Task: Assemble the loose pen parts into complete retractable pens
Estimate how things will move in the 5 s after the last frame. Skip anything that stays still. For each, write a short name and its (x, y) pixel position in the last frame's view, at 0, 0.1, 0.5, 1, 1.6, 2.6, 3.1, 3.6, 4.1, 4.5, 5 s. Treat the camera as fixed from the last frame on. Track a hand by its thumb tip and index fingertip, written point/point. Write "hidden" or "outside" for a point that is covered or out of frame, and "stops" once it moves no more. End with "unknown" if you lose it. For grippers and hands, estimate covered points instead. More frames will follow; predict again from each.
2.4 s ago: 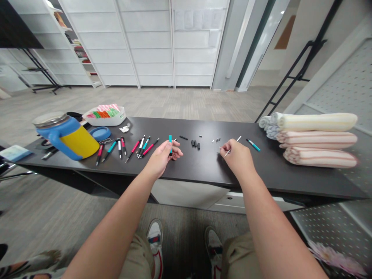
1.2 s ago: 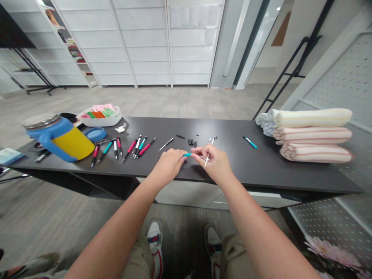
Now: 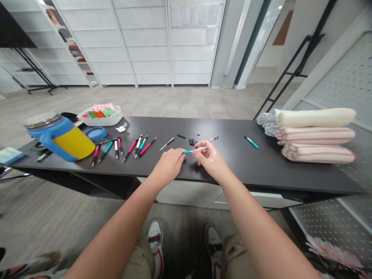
teal pen barrel: (186, 153) (184, 152) (185, 153) (186, 153) (185, 154) (163, 145) (171, 136) (178, 133) (179, 141) (184, 148) (185, 150)
white ink refill: (198, 149) (193, 147) (193, 151) (193, 152) (193, 152) (170, 143) (177, 133) (184, 131) (185, 138) (189, 146) (190, 148)
thin black pen tube: hidden hidden hidden hidden hidden (178, 152) (178, 152) (191, 157) (217, 138) (217, 139) (202, 145)
left hand: (185, 157)/(188, 157) (184, 156)/(186, 157) (184, 156)/(186, 156) (185, 157)/(187, 156) (184, 157)/(188, 156) (164, 148)/(163, 148) (176, 137)/(175, 139) (182, 136)/(182, 136) (186, 142)/(185, 142) (188, 151)/(186, 154) (187, 152)/(184, 156)
right hand: (193, 151)/(195, 148) (195, 150)/(196, 148) (195, 151)/(194, 153) (193, 153)/(191, 154) (191, 155)/(189, 151) (201, 151)/(200, 152) (198, 151)/(198, 152) (183, 159)/(182, 159) (203, 142)/(199, 138) (206, 140)/(204, 142) (202, 142)/(201, 143)

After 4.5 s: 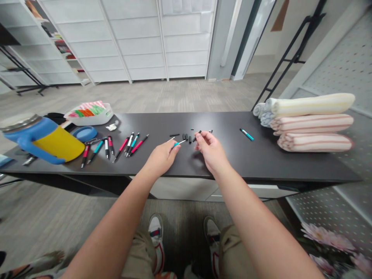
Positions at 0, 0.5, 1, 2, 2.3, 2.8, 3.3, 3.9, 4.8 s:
teal pen barrel: (176, 145) (177, 147) (177, 147) (180, 151) stops
thin black pen tube: (198, 134) (183, 141) (175, 148) (173, 154) (174, 155) (176, 154) stops
right hand: (197, 135)/(196, 137) (193, 137)/(193, 138) (187, 142)/(188, 142) (185, 151)/(185, 153) (184, 149)/(186, 158) (185, 151)/(186, 155) (184, 154)/(186, 152) (185, 152)/(186, 155) (184, 154)/(185, 156)

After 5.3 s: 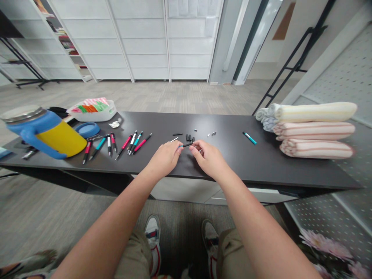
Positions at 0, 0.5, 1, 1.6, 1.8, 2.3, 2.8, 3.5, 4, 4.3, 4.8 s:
teal pen barrel: (181, 146) (182, 150) (183, 150) (184, 150) (186, 149) (194, 149) (204, 151) (200, 153) (203, 153) (205, 153) (208, 153)
thin black pen tube: (188, 145) (189, 149) (190, 150) (190, 150) (194, 146) (205, 138) (210, 135) (198, 140) (191, 145) (191, 144) (208, 135)
left hand: (182, 149)/(183, 150) (184, 153)/(185, 152) (185, 153)/(186, 152) (185, 153)/(186, 152) (186, 153)/(186, 153) (189, 161)/(188, 156) (189, 160)/(188, 160) stops
right hand: (190, 149)/(191, 148) (190, 152)/(188, 150) (190, 153)/(189, 153) (190, 152)/(190, 152) (194, 147)/(193, 148) (204, 138)/(203, 140) (208, 139)/(206, 135) (196, 146)/(196, 144) (191, 151)/(192, 151) (192, 150)/(191, 149) (208, 135)/(203, 141)

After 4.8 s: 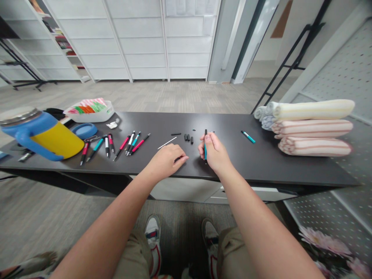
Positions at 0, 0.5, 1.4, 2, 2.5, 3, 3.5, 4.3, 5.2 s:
teal pen barrel: (206, 153) (203, 150) (179, 146) (174, 146) (176, 147) (180, 152) (183, 154) (181, 153) (181, 164)
thin black pen tube: (206, 134) (207, 134) (187, 143) (183, 143) (184, 144) hidden hidden hidden hidden
black rubber pen grip: (192, 139) (192, 139) (192, 139) (193, 143) (192, 144) (186, 150) (186, 153) (187, 151) (187, 165)
left hand: (187, 158)/(185, 159) (188, 160)/(185, 160) (179, 149)/(181, 149) (179, 149)/(174, 151) (180, 150)/(175, 153) (184, 154)/(178, 155) (186, 156)/(180, 155) (184, 154)/(178, 155) (189, 169)/(178, 164)
right hand: (205, 135)/(201, 140) (205, 136)/(201, 139) (188, 152)/(188, 142) (196, 145)/(193, 138) (194, 146)/(190, 143) (190, 151)/(189, 149) (190, 150)/(189, 147) (193, 150)/(193, 147) (193, 166)/(191, 165)

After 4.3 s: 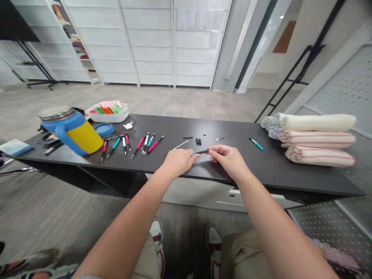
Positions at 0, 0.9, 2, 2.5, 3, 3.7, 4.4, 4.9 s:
teal pen barrel: (194, 154) (194, 165) (200, 164) (201, 160) (204, 161) stops
black rubber pen grip: (203, 152) (202, 165) hidden hidden hidden (213, 158) (214, 160) (215, 162)
left hand: (198, 156)/(190, 157) (202, 169)/(190, 165) (208, 171)/(199, 160) (200, 160)/(199, 161) (202, 162)/(200, 163) (202, 158)/(201, 159) (203, 162)/(202, 164) (201, 159)/(201, 162)
right hand: (207, 152)/(206, 150) (207, 167)/(204, 166) (204, 169)/(202, 165) (206, 164)/(205, 159) (207, 164)/(205, 161) (211, 161)/(210, 158) (210, 164)/(207, 162) (207, 166)/(206, 159)

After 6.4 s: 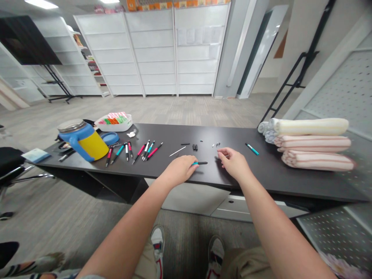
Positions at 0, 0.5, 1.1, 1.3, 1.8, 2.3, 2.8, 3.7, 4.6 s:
teal pen barrel: (194, 164) (195, 165) (194, 163) (194, 163) (194, 163) (194, 164) (195, 165) (179, 150) (183, 154)
black rubber pen grip: (202, 163) (202, 165) (201, 162) (201, 162) (201, 163) (201, 163) (202, 165) (172, 142) (177, 145)
silver pen tip: (217, 144) (218, 144) (207, 162) (207, 162) (206, 163) hidden hidden (168, 138) (174, 140)
small black pen cap: (201, 141) (201, 141) (201, 141) (201, 141) (201, 141) (201, 141) (201, 141) hidden (198, 162)
left hand: (198, 166)/(197, 166) (199, 169)/(195, 168) (199, 165)/(195, 165) (200, 166)/(196, 166) (199, 166)/(195, 166) (199, 166)/(196, 166) (200, 168)/(197, 166) (175, 142)/(175, 142) (180, 145)/(180, 144)
right hand: (218, 153)/(217, 153) (218, 145)/(217, 146) (208, 164)/(207, 162) (207, 165)/(207, 164) (207, 165)/(206, 167) (207, 163)/(208, 169) (207, 164)/(212, 174) (203, 142)/(202, 144) (200, 161)/(200, 162)

